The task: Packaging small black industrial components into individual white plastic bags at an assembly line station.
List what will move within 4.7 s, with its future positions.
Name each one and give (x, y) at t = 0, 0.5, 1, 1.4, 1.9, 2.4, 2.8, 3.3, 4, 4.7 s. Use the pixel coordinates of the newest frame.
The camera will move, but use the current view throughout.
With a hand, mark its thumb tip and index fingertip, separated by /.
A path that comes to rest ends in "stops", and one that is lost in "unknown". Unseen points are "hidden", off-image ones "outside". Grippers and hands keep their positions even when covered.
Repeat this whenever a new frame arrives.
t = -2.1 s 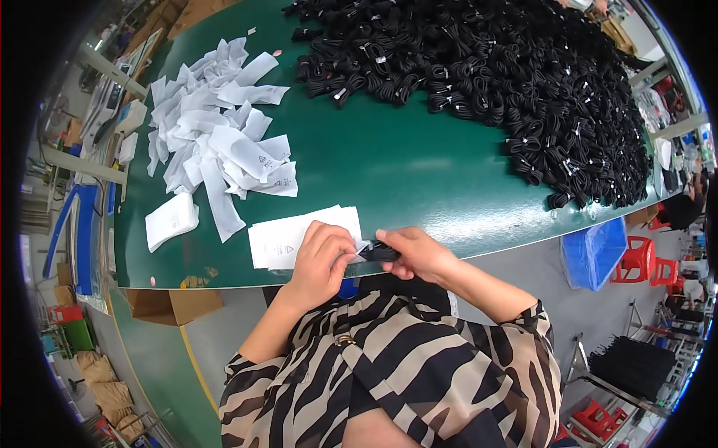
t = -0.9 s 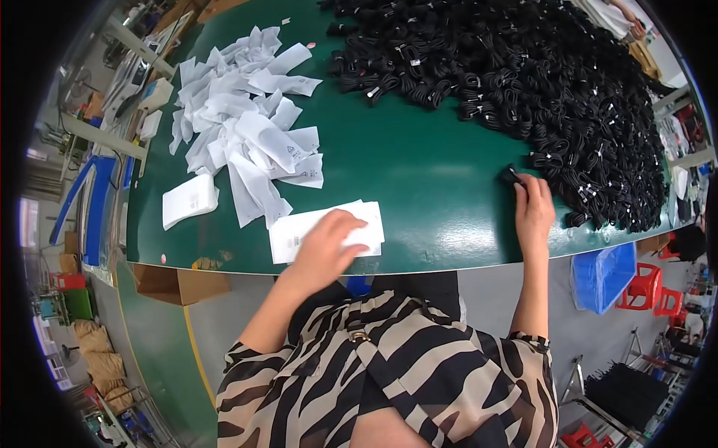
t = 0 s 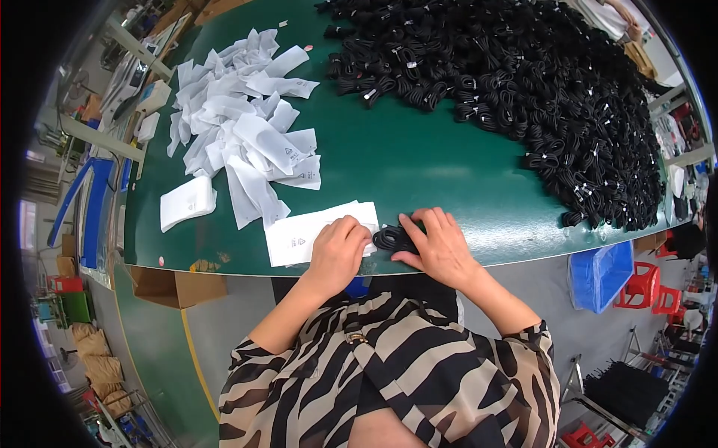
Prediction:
pile of filled white bags: (238, 118) (238, 118) (238, 118) (238, 118) (238, 118) (238, 118) (238, 118) (238, 118) (238, 118) (210, 121)
coiled black cable: (395, 239) (392, 231) (385, 239) (386, 251) (439, 221) (411, 217) (394, 246) (395, 228) (364, 210) hidden
white plastic bag: (303, 239) (301, 238) (305, 236) (318, 221) (311, 222) (310, 222) (321, 216) (357, 233) (349, 235) hidden
left hand: (366, 240)/(363, 237) (356, 233)/(354, 233) (360, 232)/(357, 232) (364, 242)/(361, 240) (348, 230)/(346, 229) (353, 227)/(350, 227) (364, 231)/(360, 230) (368, 230)/(364, 228) (358, 186)/(377, 183) (218, 195)/(189, 174)
right hand: (405, 243)/(405, 219) (400, 241)/(399, 216) (389, 252)/(389, 228) (397, 264)/(393, 243) (429, 238)/(434, 216) (416, 230)/(421, 209) (401, 248)/(402, 231) (394, 245)/(403, 223) (368, 222)/(370, 208) (272, 211)/(263, 149)

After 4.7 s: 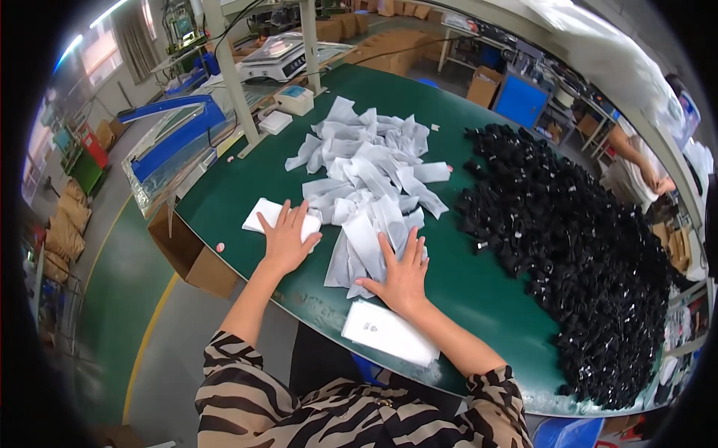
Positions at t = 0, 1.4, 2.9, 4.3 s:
pile of filled white bags: (368, 185) (347, 137) (367, 140) (367, 140)
small stack of white bags: (278, 221) (273, 238) stops
coiled black cable: hidden hidden (494, 268) (443, 285)
white plastic bag: hidden hidden (373, 322) (407, 315)
left hand: (319, 238)/(306, 203) (292, 229)/(301, 208) (419, 346)/(420, 342) (426, 290)/(425, 291)
right hand: (359, 285)/(384, 234) (370, 143)/(391, 136) (488, 276)/(491, 267) (487, 338)/(491, 327)

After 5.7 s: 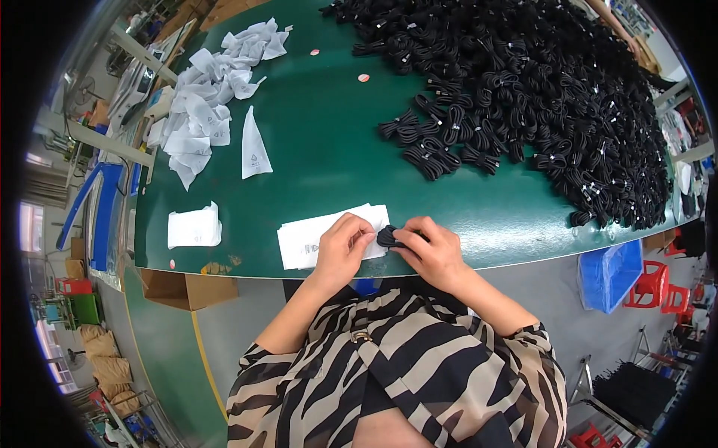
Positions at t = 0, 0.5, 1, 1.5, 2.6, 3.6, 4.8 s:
coiled black cable: (396, 237) (401, 240) (407, 232) (405, 224) (396, 239) (330, 180) hidden
white plastic bag: (316, 239) (314, 239) (321, 240) (320, 240) (317, 238) (340, 200) (269, 131)
coiled black cable: (431, 160) (431, 160) (431, 160) (431, 160) (431, 160) (431, 160) (403, 240)
white plastic bag: hidden hidden hidden hidden hidden (357, 237) (316, 238)
left hand: (369, 237)/(367, 235) (371, 235)/(370, 235) (363, 233)/(360, 231) (362, 231)/(359, 229) (370, 235)/(367, 233) (318, 180)/(320, 183) (368, 238)/(366, 235)
right hand: (401, 246)/(399, 229) (407, 238)/(403, 235) (407, 240)/(421, 225) (407, 231)/(415, 219) (403, 248)/(407, 233) (401, 216)/(405, 200) (410, 249)/(419, 238)

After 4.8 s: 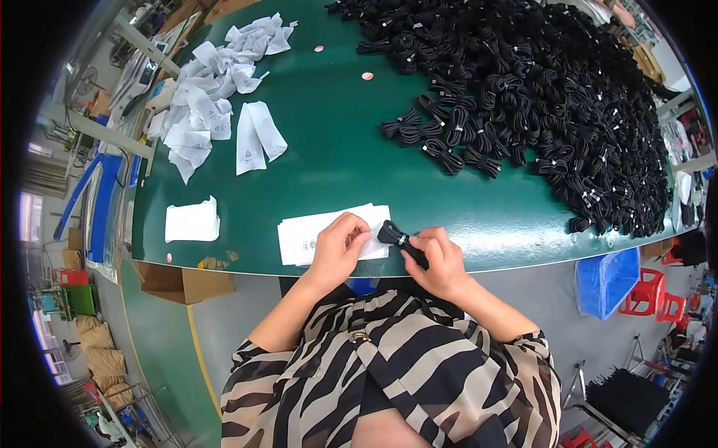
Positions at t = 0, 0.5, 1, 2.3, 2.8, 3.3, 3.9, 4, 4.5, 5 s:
white plastic bag: (314, 236) (333, 230) (340, 205) (263, 159) stops
coiled black cable: (443, 156) (443, 156) (443, 156) (428, 209) (414, 228) (406, 240) (406, 243) (404, 233) hidden hidden
white plastic bag: hidden hidden (351, 242) (351, 242) (314, 238) (317, 237) (379, 248) (377, 245) (286, 151) (286, 151)
coiled black cable: (481, 162) (481, 162) (481, 162) (481, 162) (481, 162) (481, 162) (481, 162) (481, 162) (479, 160) (425, 211)
white plastic bag: hidden hidden hidden hidden hidden hidden hidden hidden (336, 234) (311, 239)
left hand: (366, 237)/(365, 234) (377, 248)/(376, 248) (310, 192)/(311, 193) (375, 231)/(371, 229) (378, 239)/(375, 235) (367, 239)/(366, 236) (379, 240)/(376, 237) (380, 236)/(376, 233) (272, 160)/(261, 147) (368, 240)/(366, 237)
right hand: (408, 250)/(418, 239) (404, 259)/(406, 240) (423, 197)/(426, 182) (421, 219)/(421, 206) (413, 237)/(414, 214) (406, 250)/(405, 228) (401, 248)/(403, 228) (398, 246)/(402, 223) (488, 172)/(497, 157) (438, 220)/(438, 210)

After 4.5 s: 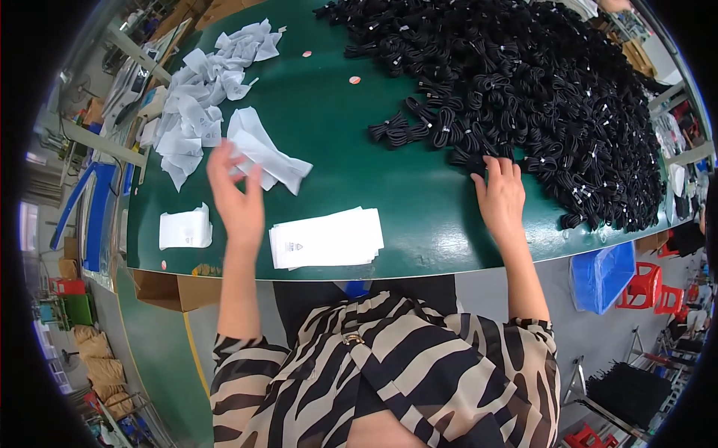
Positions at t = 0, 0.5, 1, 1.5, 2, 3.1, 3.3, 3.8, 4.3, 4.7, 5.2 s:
coiled black cable: (468, 161) (415, 213) (396, 238) (387, 249) (384, 253) (376, 233) (352, 212) hidden hidden hidden hidden
white plastic bag: (325, 239) (302, 244) (302, 245) (306, 242) (326, 222) (359, 244) (350, 214) (268, 142) (287, 128) stops
coiled black cable: hidden hidden hidden hidden hidden hidden (418, 129) (401, 149) (395, 225) (376, 250) (389, 249)
white plastic bag: hidden hidden hidden hidden hidden hidden hidden (326, 237) (301, 244) (304, 242) (362, 252)
left hand: (261, 166)/(250, 154) (358, 243)/(356, 241) (360, 244)/(359, 243) (356, 244)/(355, 243) (352, 243)/(349, 242) (357, 227)/(352, 227) (320, 188)/(324, 194) (261, 175)/(256, 163) (355, 248)/(353, 243) (354, 241)/(352, 238) (363, 248)/(361, 245)
right hand: (477, 173)/(486, 157) (427, 222)/(428, 211) (408, 242)/(408, 241) (402, 247)/(402, 249) (389, 265)/(387, 241) (381, 256)/(378, 240) (375, 238)/(363, 212) (412, 168)/(409, 148) (403, 235)/(401, 213) (393, 263)/(384, 243) (387, 258)/(383, 238)

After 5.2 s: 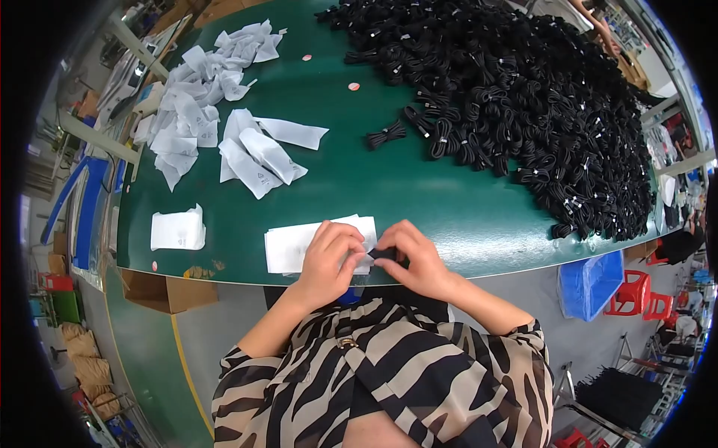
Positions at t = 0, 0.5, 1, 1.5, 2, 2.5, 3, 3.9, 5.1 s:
white plastic bag: (357, 258) (330, 151) stops
coiled black cable: (442, 139) (446, 135) (423, 169) (386, 257) (387, 256) (363, 244) hidden hidden hidden
white plastic bag: hidden (319, 246) (319, 246) (297, 247) (313, 221) (348, 253) (264, 170) stops
coiled black cable: (386, 134) (386, 134) (386, 134) (386, 134) (386, 134) (386, 134) (383, 138) (387, 252) hidden
white plastic bag: hidden hidden hidden hidden hidden hidden (322, 244) (299, 247) (343, 229)
left hand: (359, 254)/(357, 251) (243, 159)/(247, 156) (363, 253)/(359, 247) (354, 247)/(350, 245) (355, 256)/(356, 252) (344, 241)/(339, 242) (261, 178)/(254, 163) (355, 247)/(350, 243) (325, 196)/(326, 197)
right hand: (382, 264)/(378, 244) (430, 149)/(432, 135) (425, 176)/(435, 165) (391, 269)/(392, 251) (387, 269)/(389, 250) (374, 258)/(376, 237) (393, 138)/(389, 129) (397, 264)/(394, 244) (368, 239)/(354, 217)

